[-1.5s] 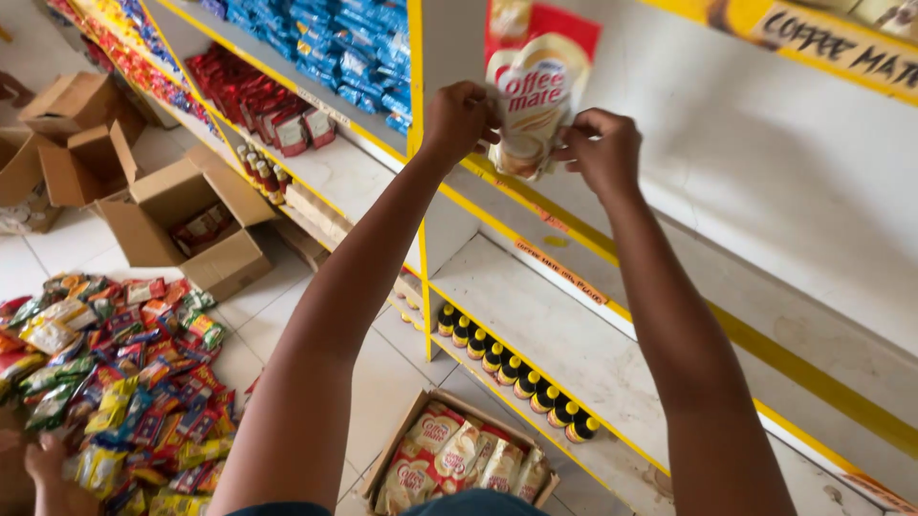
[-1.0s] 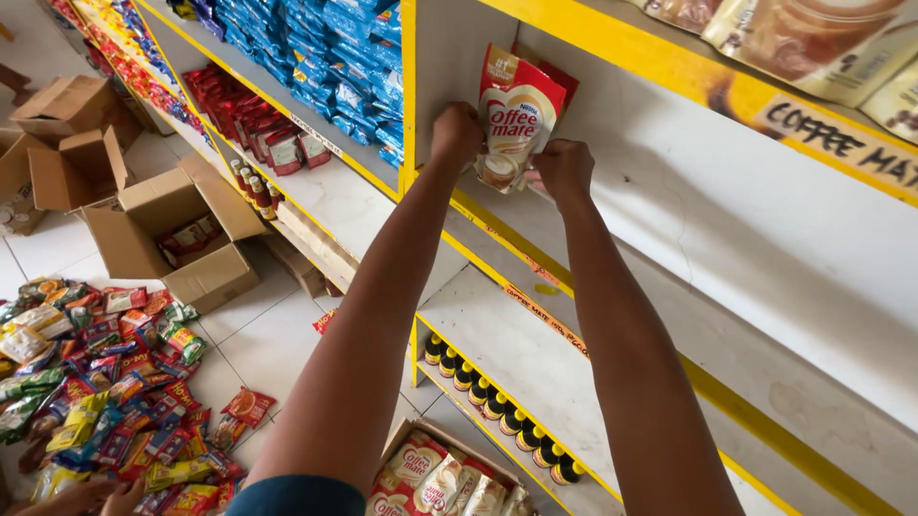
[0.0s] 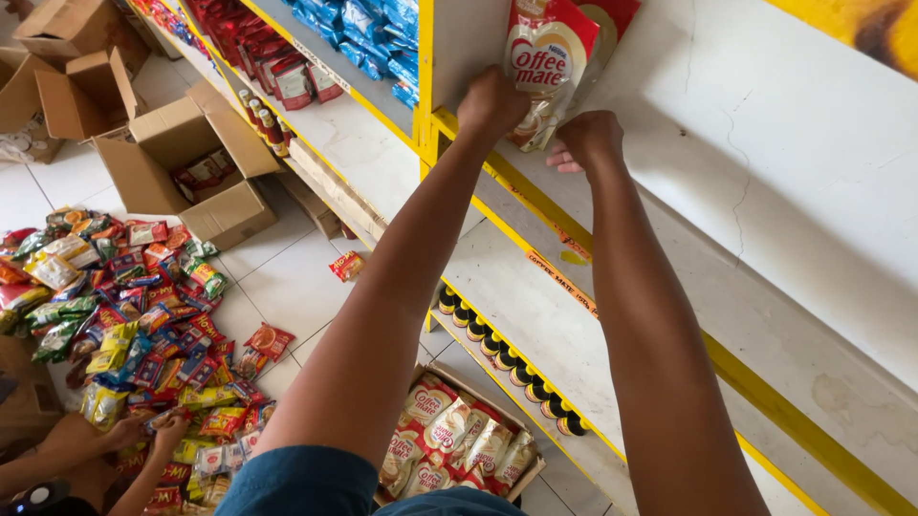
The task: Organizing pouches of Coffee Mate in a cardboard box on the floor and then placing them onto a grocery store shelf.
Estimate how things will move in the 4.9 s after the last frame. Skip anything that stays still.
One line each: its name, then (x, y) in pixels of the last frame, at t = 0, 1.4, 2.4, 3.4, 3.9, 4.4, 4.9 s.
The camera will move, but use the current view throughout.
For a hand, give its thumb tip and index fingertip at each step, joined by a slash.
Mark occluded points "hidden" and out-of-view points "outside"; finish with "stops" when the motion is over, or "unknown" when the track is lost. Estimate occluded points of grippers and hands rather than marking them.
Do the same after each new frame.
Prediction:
Coffee Mate pouch: (448, 427) (448, 427) (448, 427) (442, 344) (457, 356) (454, 351) (445, 339)
left hand: (520, 93)/(505, 78) (453, 319)/(466, 317) (472, 497)/(475, 502) (526, 425)/(530, 425) (522, 429)/(522, 429) (500, 433)/(502, 434) (486, 431)/(490, 434)
right hand: (563, 128)/(560, 132) (565, 188)/(560, 180) (525, 461)/(522, 461) (511, 383)/(502, 379) (513, 393)/(513, 391) (525, 410)/(527, 409) (526, 422)/(528, 425)

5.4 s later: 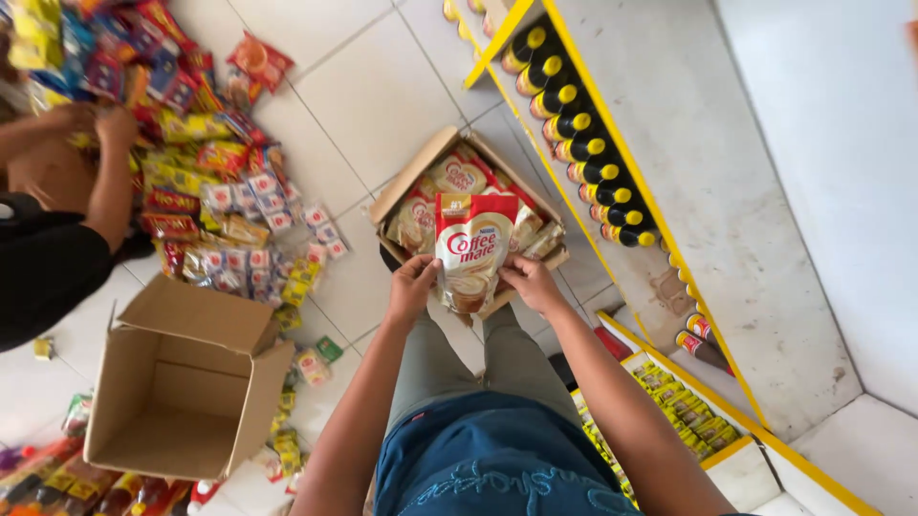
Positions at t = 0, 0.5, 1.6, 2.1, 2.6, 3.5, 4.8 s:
Coffee Mate pouch: (473, 251) (502, 257) outside hidden outside outside hidden
right hand: (501, 270)/(494, 267) (527, 280)/(520, 279) outside outside outside outside outside

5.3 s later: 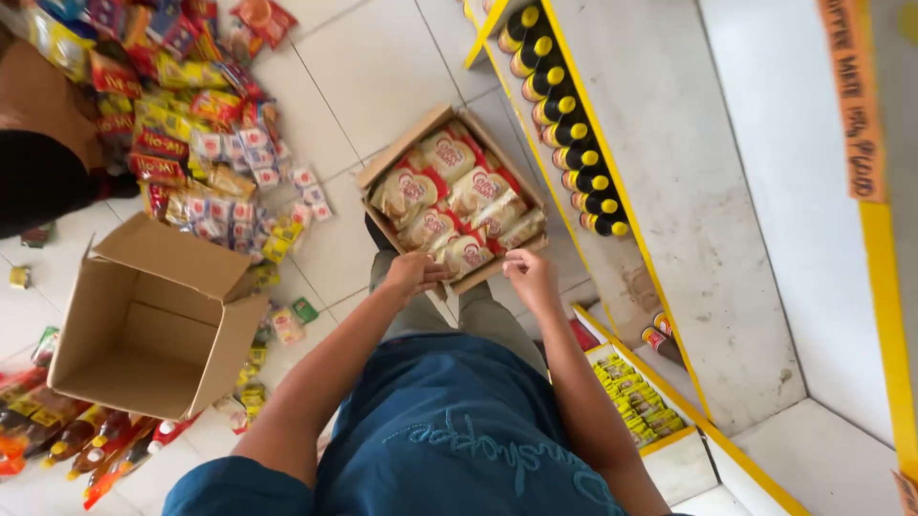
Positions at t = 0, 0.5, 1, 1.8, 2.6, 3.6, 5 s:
Coffee Mate pouch: (501, 215) (501, 215) (503, 225) (502, 232) (480, 235) (542, 170) outside
left hand: (430, 261)/(435, 262) (447, 256)/(452, 259) (489, 255)/(494, 257) (484, 265)/(490, 267) (440, 247)/(447, 234) (485, 190)/(484, 179) outside
right hand: (507, 266)/(506, 258) (492, 267)/(490, 261) (504, 207)/(502, 205) (503, 214)/(501, 214) (485, 235)/(481, 233) (567, 226)/(560, 223) outside

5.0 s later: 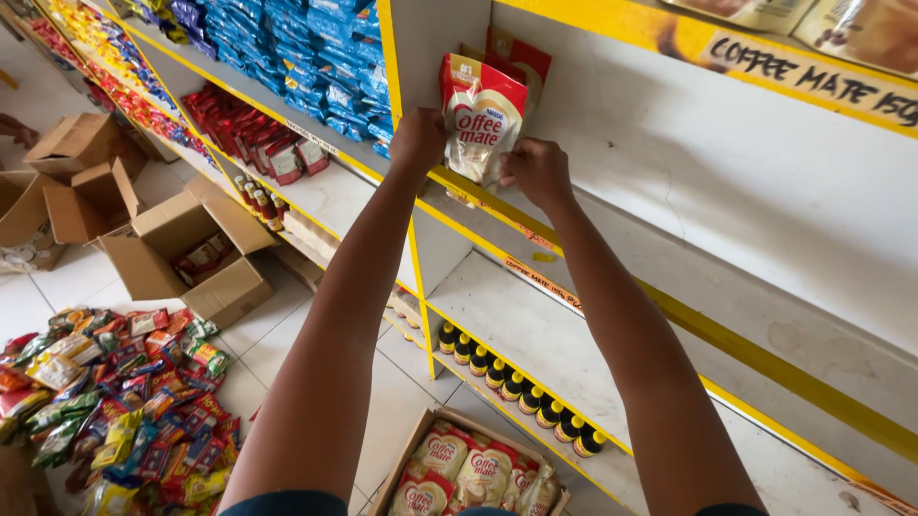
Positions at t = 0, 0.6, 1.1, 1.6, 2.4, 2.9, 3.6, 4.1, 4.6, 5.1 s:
Coffee Mate pouch: (480, 125) (468, 128) (468, 130) (416, 143) stops
Coffee Mate pouch: (538, 493) (538, 493) (538, 493) (538, 493) (538, 493) (538, 493) (540, 426) (549, 430) (548, 455) (509, 474)
left hand: (445, 129)/(445, 126) (438, 117)/(438, 113) (435, 120)/(434, 116) (426, 199)/(424, 194) (443, 478)/(450, 484) (484, 482)/(490, 486) (555, 460)/(562, 461) (545, 476)/(554, 477) (547, 500)/(552, 499) (477, 473)/(493, 477)
right hand: (501, 155)/(506, 165) (494, 156)/(496, 161) (494, 161)/(490, 158) (509, 152)/(509, 153) (513, 426)/(510, 424) (527, 464)/(524, 465) (538, 423)/(539, 424) (543, 426)/(544, 428) (546, 439)/(545, 439) (506, 453)/(506, 452)

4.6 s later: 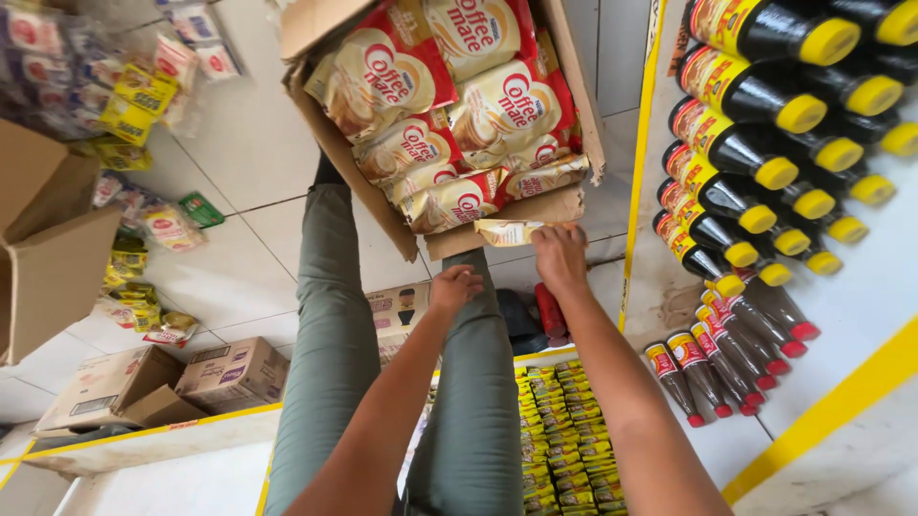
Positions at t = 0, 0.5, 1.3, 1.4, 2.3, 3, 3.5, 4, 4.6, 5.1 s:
Coffee Mate pouch: (514, 231) outside hidden hidden hidden hidden hidden hidden hidden hidden
left hand: (467, 271)/(473, 268) (401, 280)/(424, 276) (405, 469)/(439, 426) outside/(436, 477) unknown
right hand: (539, 243)/(535, 238) (481, 342)/(482, 333) (548, 480)/(544, 451) outside/(559, 484) unknown

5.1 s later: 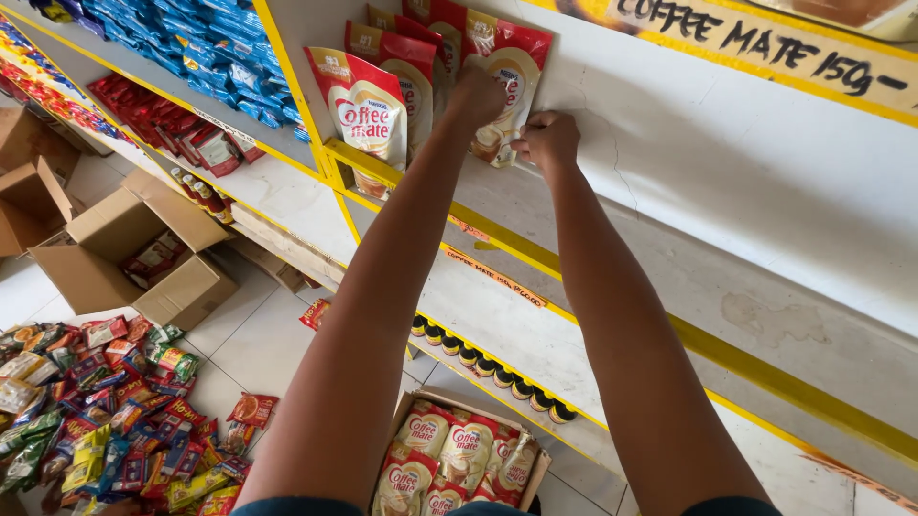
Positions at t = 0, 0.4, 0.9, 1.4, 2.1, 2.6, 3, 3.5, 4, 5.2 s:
Coffee Mate pouch: (502, 90) (506, 86) (539, 54) hidden hidden hidden hidden hidden hidden hidden
Coffee Mate pouch: (518, 464) (518, 464) (518, 464) (518, 464) (518, 464) (518, 464) (488, 389) (489, 387) (478, 402) (423, 374)
left hand: (495, 87)/(488, 83) (502, 116)/(503, 116) (502, 171)/(511, 145) (381, 429)/(391, 419) (447, 442)/(459, 441) (498, 419)/(505, 417) (515, 413)/(517, 410) (522, 432)/(523, 429) (479, 424)/(481, 419) (399, 399)/(399, 398)
right hand: (521, 128)/(522, 126) (530, 124)/(528, 127) (569, 80)/(568, 87) (546, 257)/(544, 264) (460, 403)/(457, 400) (484, 381)/(484, 380) (488, 379)/(486, 380) (492, 386)/(491, 389) (486, 396)/(489, 397) (446, 380)/(444, 381)

